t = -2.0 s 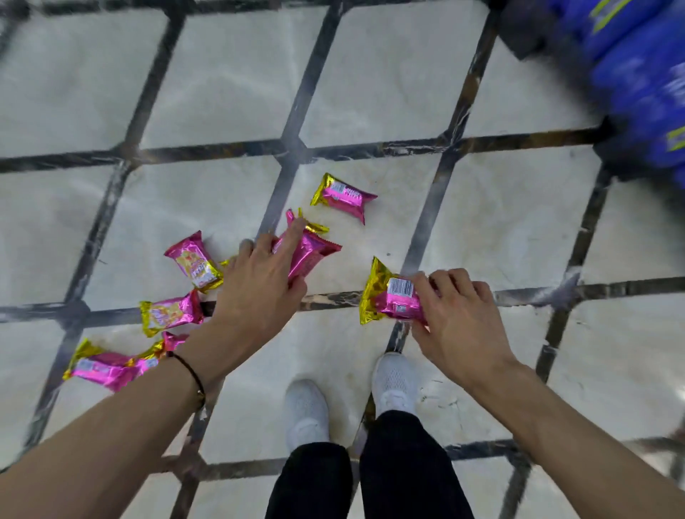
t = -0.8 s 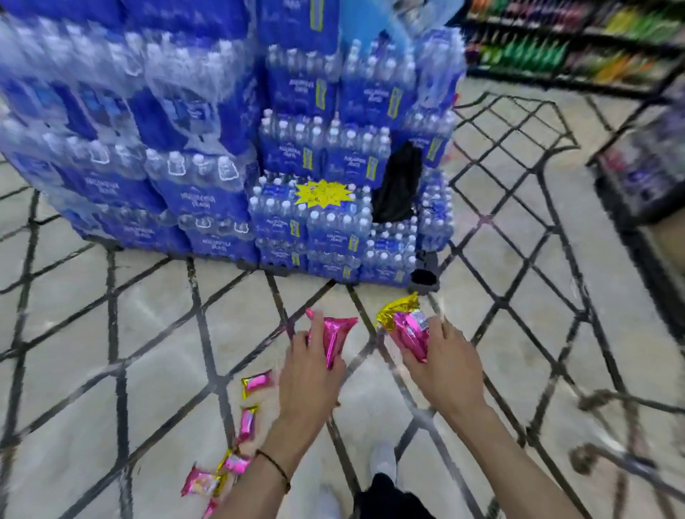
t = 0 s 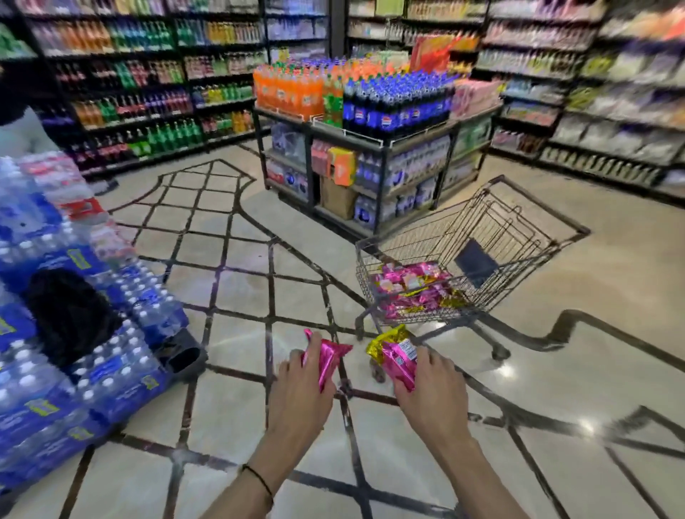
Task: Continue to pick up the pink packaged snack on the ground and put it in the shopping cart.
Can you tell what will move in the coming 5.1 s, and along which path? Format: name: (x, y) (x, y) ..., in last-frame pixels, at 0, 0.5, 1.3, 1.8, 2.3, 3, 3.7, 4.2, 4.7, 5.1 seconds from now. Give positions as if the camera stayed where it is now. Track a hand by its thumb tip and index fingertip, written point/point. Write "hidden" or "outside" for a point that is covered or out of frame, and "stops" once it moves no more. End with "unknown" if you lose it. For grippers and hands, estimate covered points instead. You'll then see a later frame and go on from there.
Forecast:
pink and gold snack packet: (329, 358) (438, 307) (441, 224) (429, 229) (410, 258) (403, 270) (415, 237) hidden hidden hidden
pink and gold snack packet: (396, 355) (493, 309) (478, 225) (453, 230) (433, 257) (430, 270) (440, 234) hidden hidden hidden
left hand: (332, 374)/(313, 328) (440, 319)/(423, 283) (446, 231)/(430, 213) (435, 233)/(417, 220) (416, 262)/(400, 252) (410, 271)/(393, 266) (415, 235)/(405, 232) (405, 226)/(387, 228) (413, 265)/(389, 276) (432, 351)/(412, 378)
right hand: (395, 379)/(414, 357) (489, 323)/(507, 313) (475, 227)/(486, 230) (454, 232)/(461, 228) (434, 260)/(440, 256) (431, 272)/(440, 269) (443, 233)/(439, 229) (424, 212)/(413, 209) (410, 243)/(389, 244) (402, 302)/(374, 303)

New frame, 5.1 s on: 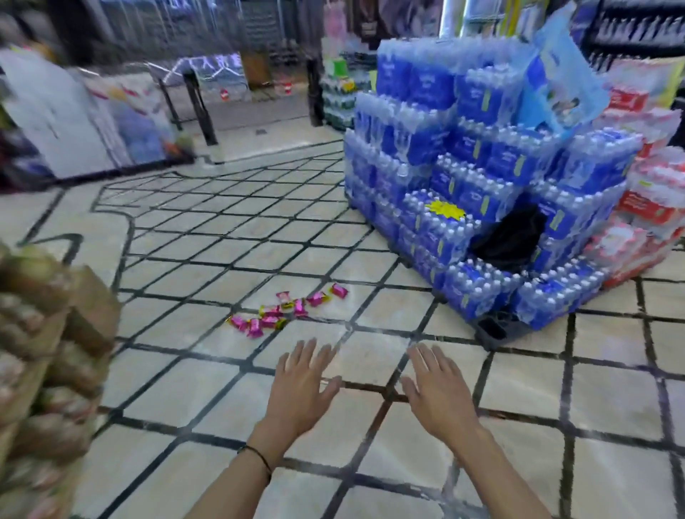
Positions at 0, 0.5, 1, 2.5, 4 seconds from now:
pink and gold snack packet: (300, 307) (300, 307) (300, 307) (300, 307) (296, 289)
pink and gold snack packet: (317, 299) (317, 299) (317, 299) (317, 299) (316, 283)
left hand: (337, 379)/(326, 354) (253, 305)/(248, 297) (286, 245)/(280, 241) (294, 223)/(290, 225) (298, 287)/(295, 281)
right hand: (404, 372)/(411, 345) (298, 301)/(309, 290) (308, 238)/(312, 234) (307, 220)/(307, 220) (321, 284)/(319, 279)

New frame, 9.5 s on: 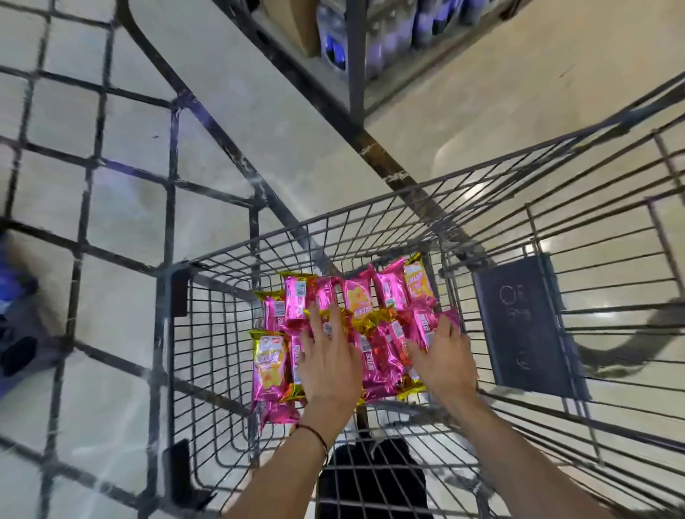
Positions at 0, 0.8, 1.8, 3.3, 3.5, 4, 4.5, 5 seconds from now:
pink and gold snack packet: (332, 326) (246, 440) hidden hidden hidden hidden hidden hidden
left hand: (352, 345)/(332, 303) (155, 429)/(112, 387) unknown
right hand: (409, 337)/(445, 319) (336, 378)/(381, 318) unknown

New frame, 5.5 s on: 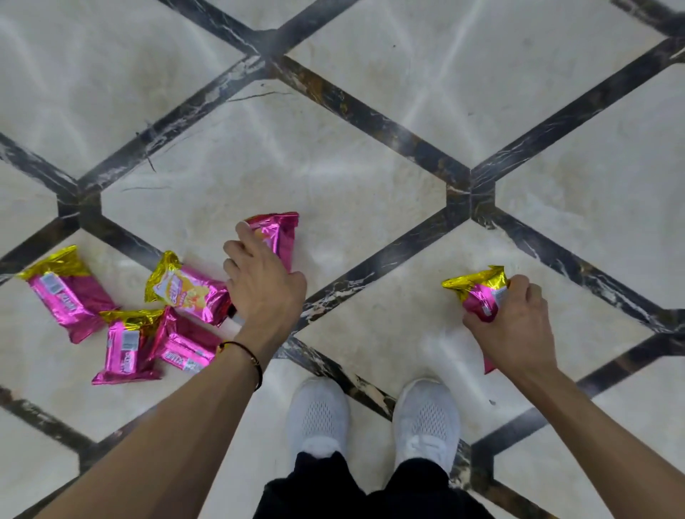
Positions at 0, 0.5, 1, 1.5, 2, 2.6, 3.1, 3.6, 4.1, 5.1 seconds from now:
pink and gold snack packet: (273, 241) (231, 214) hidden hidden hidden hidden hidden hidden hidden hidden
pink and gold snack packet: (482, 299) outside hidden hidden hidden hidden hidden hidden hidden hidden
left hand: (288, 281)/(245, 230) (227, 388)/(78, 107) unknown
right hand: (467, 317)/(503, 295) outside unknown

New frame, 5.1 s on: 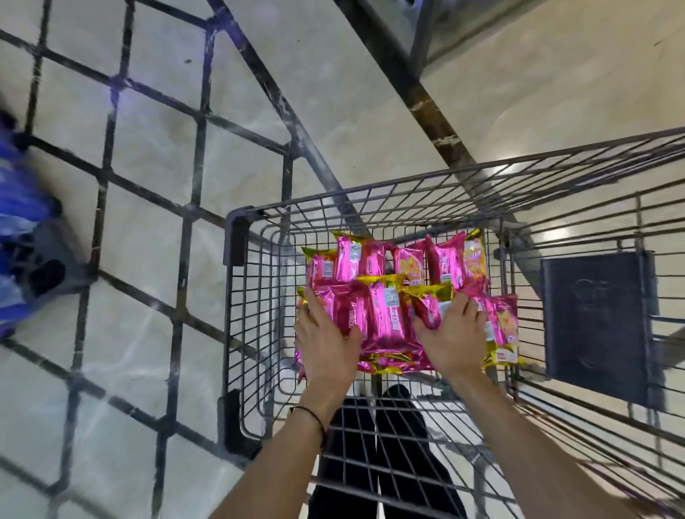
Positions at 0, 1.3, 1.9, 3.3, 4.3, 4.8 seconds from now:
left hand: (357, 328)/(303, 291) (132, 489)/(88, 418) outside outside outside outside
right hand: (413, 318)/(459, 300) (267, 466)/(258, 352) outside outside outside outside

